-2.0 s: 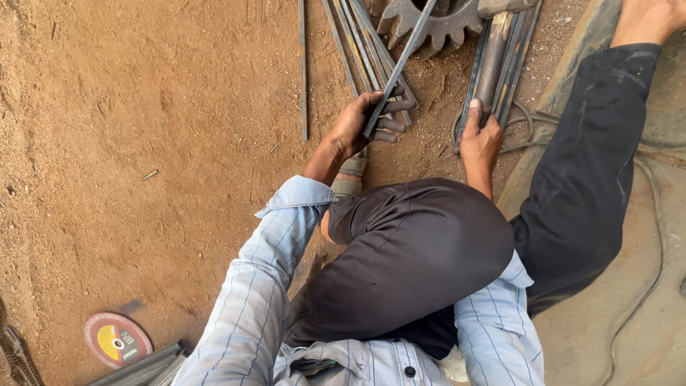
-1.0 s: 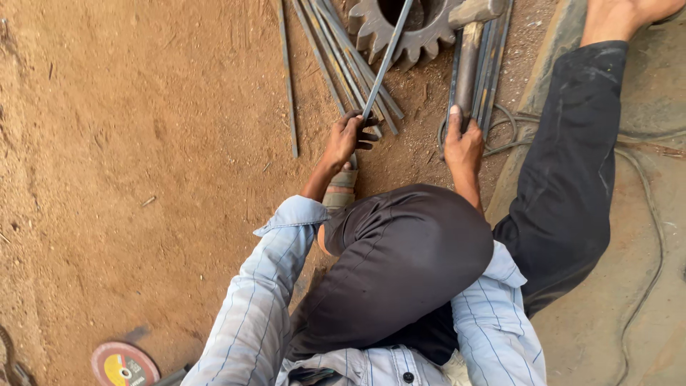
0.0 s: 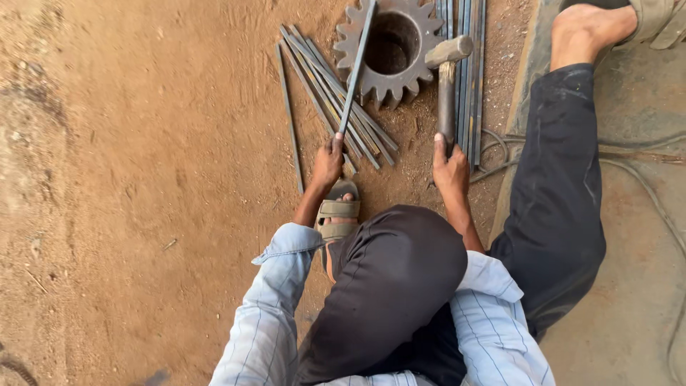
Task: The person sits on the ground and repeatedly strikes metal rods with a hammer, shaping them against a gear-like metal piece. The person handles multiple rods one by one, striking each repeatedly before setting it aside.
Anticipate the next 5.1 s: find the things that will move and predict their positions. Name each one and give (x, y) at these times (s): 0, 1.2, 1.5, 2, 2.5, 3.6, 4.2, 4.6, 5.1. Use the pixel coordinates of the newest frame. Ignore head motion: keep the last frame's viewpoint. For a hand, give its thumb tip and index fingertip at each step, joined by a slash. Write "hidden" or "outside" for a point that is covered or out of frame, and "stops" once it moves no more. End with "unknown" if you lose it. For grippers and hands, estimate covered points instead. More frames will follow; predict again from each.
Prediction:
wooden-handled hammer: (447, 91) (414, 94) (403, 99) (442, 84) (422, 98) (460, 77) (423, 106) (406, 105) (413, 97)
square steel rod: (357, 66) (373, 113) (371, 122) (371, 111) (369, 119) (365, 139) (357, 139) (358, 137) (355, 130)
left hand: (340, 133)/(348, 151) (355, 169)/(358, 185) (354, 166)/(357, 185) (350, 167)/(349, 174) (347, 168)/(343, 174) (341, 189)/(343, 193) (329, 184)/(333, 198) (328, 184)/(333, 198) (329, 177)/(332, 191)
right hand: (438, 134)/(453, 144) (413, 150)/(425, 150) (410, 154)/(424, 166) (435, 146)/(438, 156) (421, 154)/(431, 160) (443, 149)/(442, 151) (421, 151)/(425, 158) (414, 152)/(426, 155) (415, 150)/(427, 156)

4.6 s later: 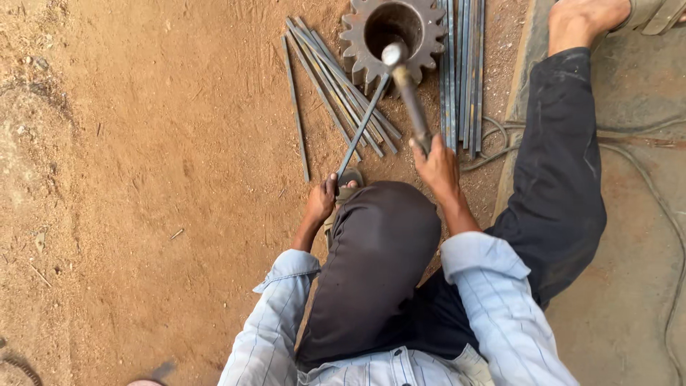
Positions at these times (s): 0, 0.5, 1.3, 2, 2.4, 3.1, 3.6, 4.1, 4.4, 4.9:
wooden-handled hammer: (408, 94) (415, 87) (438, 88) (440, 99) (440, 100) (441, 93) (542, 66) (497, 56) (451, 54) (447, 57)
square steel rod: (361, 128) (359, 120) (415, 53) (445, 50) (445, 52) (418, 70) (409, 71) (403, 83) (396, 82) (390, 87)
left hand: (333, 173)/(337, 188) (333, 166)/(336, 181) (406, 95)/(434, 94) (429, 54)/(454, 66) (429, 52)/(461, 58) (409, 90)/(429, 101) (394, 112)/(395, 136) (381, 137)/(382, 161) (373, 145)/(370, 166) (362, 146)/(358, 169)
right hand: (417, 140)/(428, 144) (418, 139)/(429, 145) (430, 143)/(435, 153) (432, 142)/(437, 152) (432, 142)/(435, 150) (434, 140)/(430, 156) (470, 135)/(458, 132) (464, 114)/(456, 115) (444, 108)/(445, 119) (436, 109)/(448, 121)

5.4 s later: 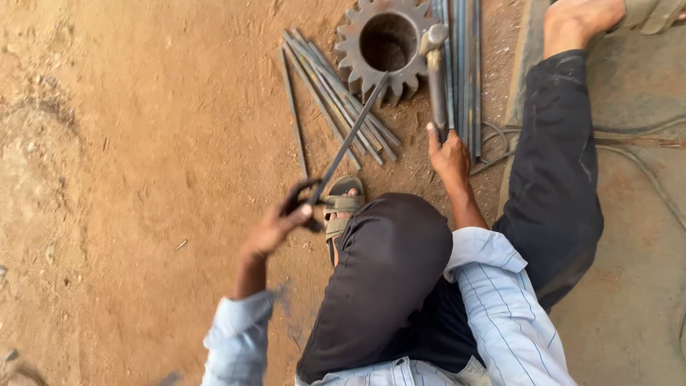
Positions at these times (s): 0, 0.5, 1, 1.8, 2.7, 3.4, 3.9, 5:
wooden-handled hammer: (436, 83) (433, 87) (435, 85) (443, 100) (445, 83) (514, 62) (435, 85) (443, 100)
square steel rod: (350, 137) (395, 19) (396, 73) (441, 60) (403, 69) (412, 81) (396, 82) (453, 61)
left hand: (312, 209)/(318, 181) (409, 55)/(400, 57) (387, 139)/(386, 150) (425, 61)/(457, 66) (394, 102)/(396, 125) (396, 127)/(393, 160) (381, 136)/(385, 163) (432, 60)/(459, 63)
right hand: (431, 131)/(440, 141) (426, 134)/(435, 148) (428, 133)/(435, 148) (434, 136)/(446, 140) (445, 131)/(439, 142) (474, 108)/(466, 118) (434, 130)/(446, 140) (433, 140)/(445, 140)

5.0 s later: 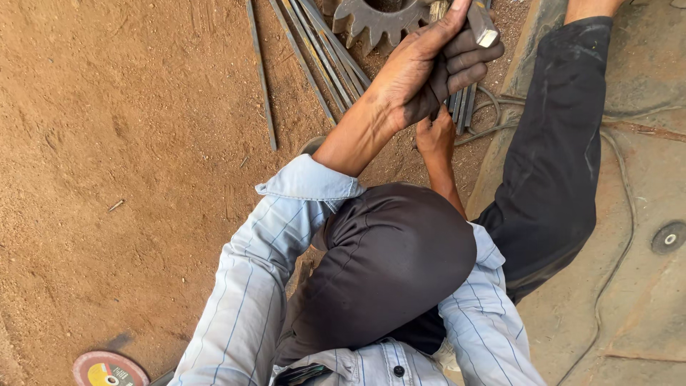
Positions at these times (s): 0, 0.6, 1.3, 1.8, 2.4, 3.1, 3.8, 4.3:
wooden-handled hammer: (437, 54) (444, 39) (546, 16) (504, 12) (493, 9) (445, 38) (441, 42) (442, 46)
square steel rod: (476, 15) (409, 1) (398, 9) (404, 25) (386, 25) (390, 25) outside (477, 11)
left hand: (452, 10)/(480, 18) (393, 44)/(395, 79) (380, 55)/(376, 94) (372, 91)/(365, 131) (352, 106)/(351, 133) (360, 100)/(372, 124) (447, 12)/(489, 28) (459, 7)/(483, 46)
right hand: (421, 102)/(431, 101) (438, 101)/(426, 115) (483, 94)/(477, 93) (470, 87)/(459, 94) (456, 87)/(449, 89) (425, 97)/(435, 104) (419, 108)/(437, 97) (415, 106)/(435, 94)

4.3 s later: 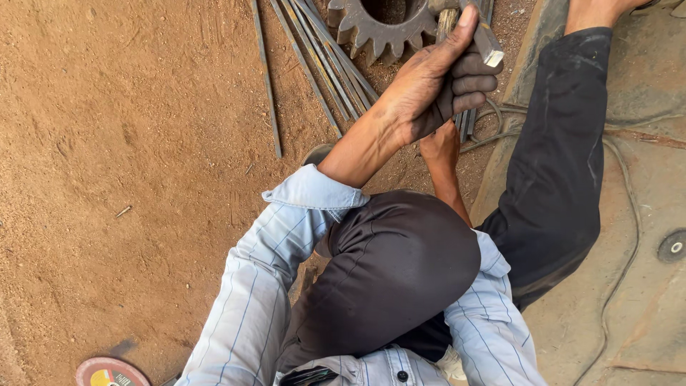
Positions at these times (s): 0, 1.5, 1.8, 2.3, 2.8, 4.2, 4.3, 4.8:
wooden-handled hammer: (445, 56) (441, 51) (441, 45) (440, 59) (442, 57) (495, 13) (500, 14) (447, 43)
square steel rod: (479, 24) (396, 60) (455, 10) (472, 31) (401, 44) (401, 32) (396, 40) (396, 30)
left hand: (462, 20)/(485, 57) (372, 112)/(390, 130) (447, 33)/(493, 48) (453, 25)/(503, 40) (392, 70)/(417, 90) (376, 111)/(374, 141) (368, 121)/(367, 145) (369, 113)/(372, 140)
right hand: (418, 114)/(438, 103) (429, 105)/(442, 115) (420, 116)/(435, 111) (415, 114)/(429, 106) (430, 110)/(425, 120) (459, 86)/(450, 92) (459, 91)/(452, 90) (431, 103)/(441, 113)

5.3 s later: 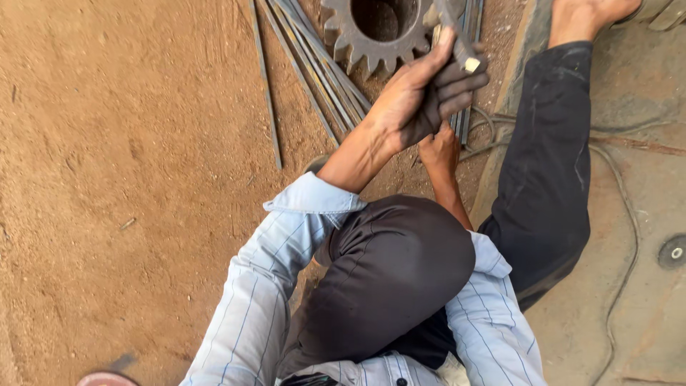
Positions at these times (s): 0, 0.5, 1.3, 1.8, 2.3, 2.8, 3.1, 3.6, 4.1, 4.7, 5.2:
wooden-handled hammer: (441, 62) (437, 72) (541, 61) (435, 64) (434, 72) (434, 77) (434, 77) (434, 76) (434, 76) (431, 73) (463, 54)
square steel rod: (452, 27) (455, 41) (385, 67) (388, 49) (453, 37) (467, 46) (463, 48) (442, 57) (469, 57) (399, 79) (383, 75)
left hand: (441, 38)/(479, 49) (434, 42)/(477, 54) (357, 131)/(354, 160) (365, 116)/(368, 142) (438, 38)/(477, 48) (444, 42)/(481, 49) (441, 44)/(479, 48) (424, 54)/(450, 73) (450, 48)/(475, 69) (384, 116)/(403, 128) (354, 143)/(353, 161)
right hand: (422, 119)/(434, 116) (419, 120)/(433, 119) (480, 119)/(470, 101) (426, 115)/(435, 128) (422, 120)/(435, 115) (415, 121)/(430, 114) (414, 123)/(432, 114) (416, 121)/(428, 114) (414, 122)/(426, 111) (418, 119)/(421, 123) (436, 115)/(434, 111)

